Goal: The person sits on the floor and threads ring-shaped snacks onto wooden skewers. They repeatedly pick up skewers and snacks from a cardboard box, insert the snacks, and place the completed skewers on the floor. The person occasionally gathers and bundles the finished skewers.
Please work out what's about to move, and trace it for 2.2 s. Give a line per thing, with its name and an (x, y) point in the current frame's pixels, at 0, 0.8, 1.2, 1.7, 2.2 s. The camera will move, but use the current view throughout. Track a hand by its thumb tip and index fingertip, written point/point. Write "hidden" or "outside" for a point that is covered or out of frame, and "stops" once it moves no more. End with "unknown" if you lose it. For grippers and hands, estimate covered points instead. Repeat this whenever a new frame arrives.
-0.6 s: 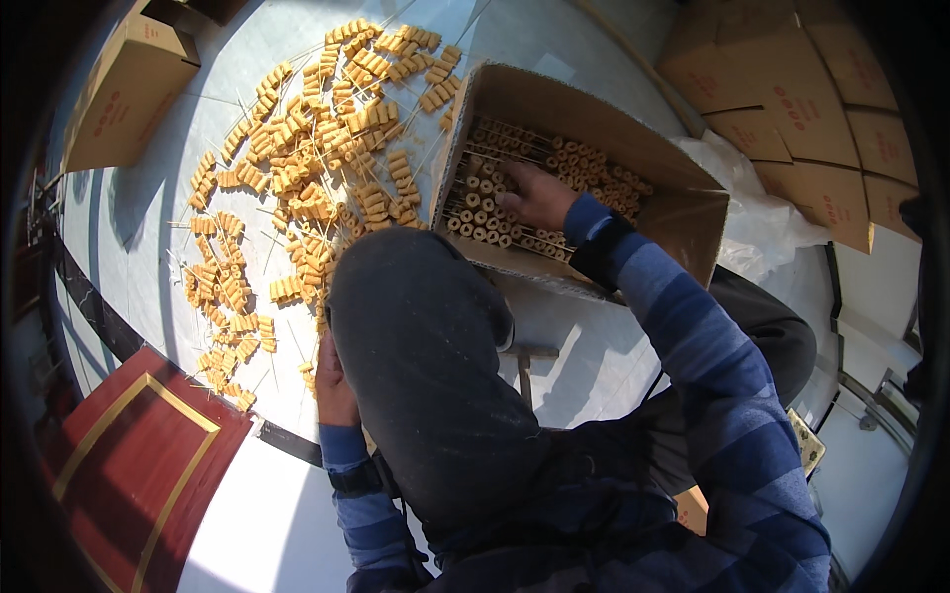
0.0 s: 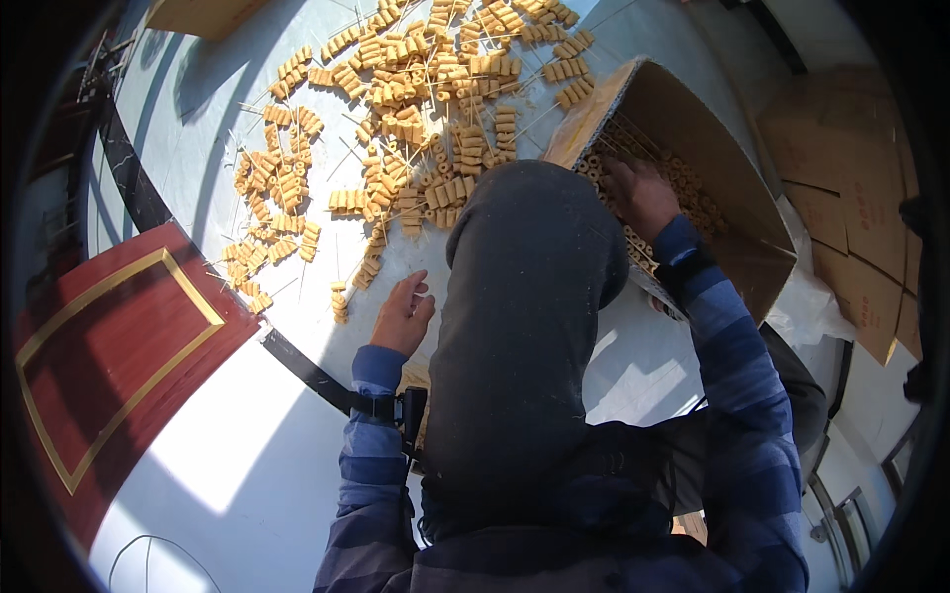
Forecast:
skewer of ring snacks: (338, 302) (336, 311) (342, 328) (362, 375) (397, 431)
skewer of ring snacks: (367, 271) (367, 271) (360, 277) (274, 322) (243, 290)
left hand: (429, 302)/(421, 274) (366, 291)/(348, 274) (378, 295)/(368, 294) (308, 306)/(337, 293) (372, 349)/(396, 318)
right hand: (609, 182)/(607, 158) (717, 230)/(715, 211) (677, 223)/(671, 199) (373, 397)/(390, 366) (379, 369)/(382, 351)

